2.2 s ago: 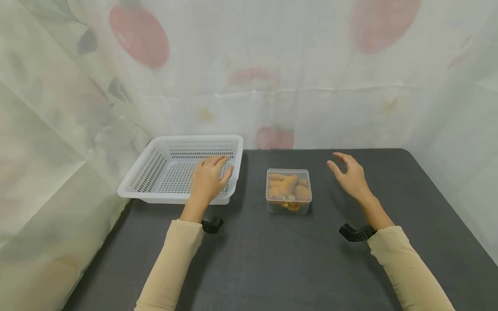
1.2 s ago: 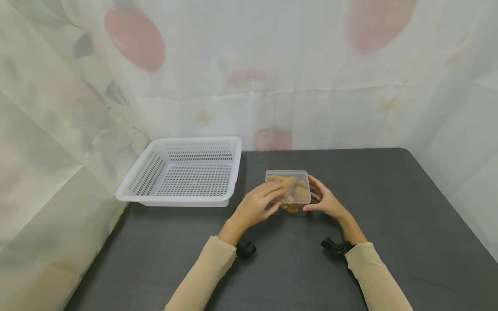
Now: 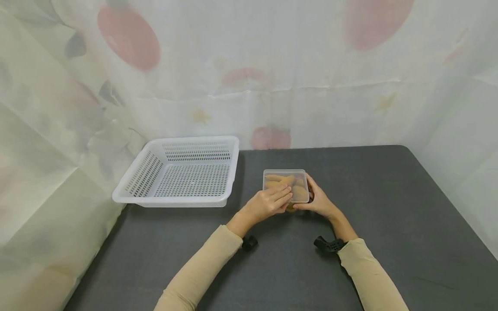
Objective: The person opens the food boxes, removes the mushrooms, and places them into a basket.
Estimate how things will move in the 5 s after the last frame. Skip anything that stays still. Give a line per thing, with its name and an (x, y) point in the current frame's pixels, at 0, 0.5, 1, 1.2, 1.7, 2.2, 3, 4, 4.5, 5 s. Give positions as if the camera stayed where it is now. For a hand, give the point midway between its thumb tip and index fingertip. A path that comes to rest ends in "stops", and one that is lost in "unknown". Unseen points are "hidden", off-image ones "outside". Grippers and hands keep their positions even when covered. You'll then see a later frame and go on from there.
clear hinged food box lid: (286, 186) (286, 186) (286, 186) (286, 186) (285, 186) (285, 186) (286, 183) (288, 171) stops
left hand: (285, 199) (286, 198) (285, 200) (285, 199) (286, 197) (285, 199) (285, 195) (283, 175) (267, 185) (265, 182)

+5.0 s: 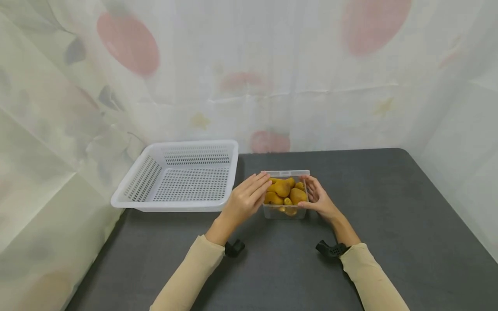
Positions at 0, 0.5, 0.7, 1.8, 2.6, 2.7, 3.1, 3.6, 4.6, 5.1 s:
clear hinged food box lid: (286, 174) (285, 168) (285, 167) (283, 159) stops
left hand: (264, 186) (265, 178) (267, 175) (271, 159) (273, 154) (273, 154) (273, 155) (273, 162) (279, 190) (280, 190)

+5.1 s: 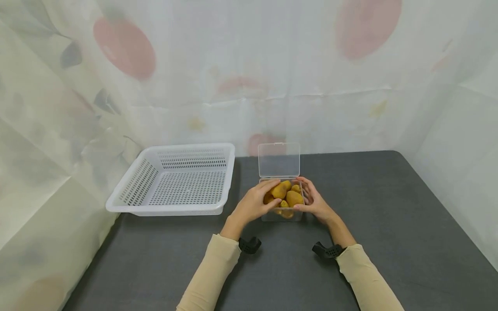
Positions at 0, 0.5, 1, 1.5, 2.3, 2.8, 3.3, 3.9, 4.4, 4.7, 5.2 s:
yellow mushroom: (278, 192) (277, 190) (276, 188) (274, 184) (244, 177) (224, 173) (214, 175) (191, 189) stops
left hand: (276, 192) (274, 190) (273, 188) (272, 185) (242, 178) (223, 173) (212, 173) (213, 173) (227, 176) (243, 180) (264, 188)

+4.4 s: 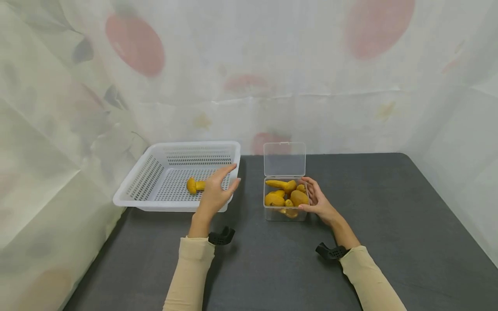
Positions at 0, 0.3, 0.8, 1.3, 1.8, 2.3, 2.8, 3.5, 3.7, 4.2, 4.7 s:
left hand: (232, 173) (248, 178) (270, 186) (282, 186) (285, 186) (286, 187) (286, 186) (285, 183) (285, 182) (285, 182) (276, 180)

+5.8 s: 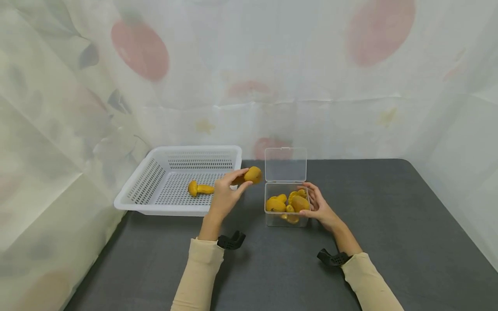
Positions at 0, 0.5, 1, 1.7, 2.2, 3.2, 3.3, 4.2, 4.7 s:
yellow mushroom: (248, 177) (234, 173) (220, 172) (212, 177) (215, 199) stops
left hand: (245, 178) (229, 174) (216, 172) (208, 175) (210, 176) (242, 184) (246, 186) (272, 200) (274, 204)

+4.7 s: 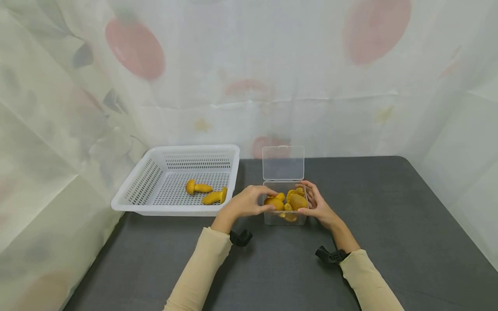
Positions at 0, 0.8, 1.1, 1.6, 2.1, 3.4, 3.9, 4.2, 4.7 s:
yellow mushroom: (275, 202) (275, 200) (276, 198) (276, 192) (268, 187) (224, 178) (217, 186) (210, 196) hidden
left hand: (272, 203) (273, 205) (272, 203) (270, 198) (262, 193) (216, 185) (209, 189) (211, 189) (229, 190)

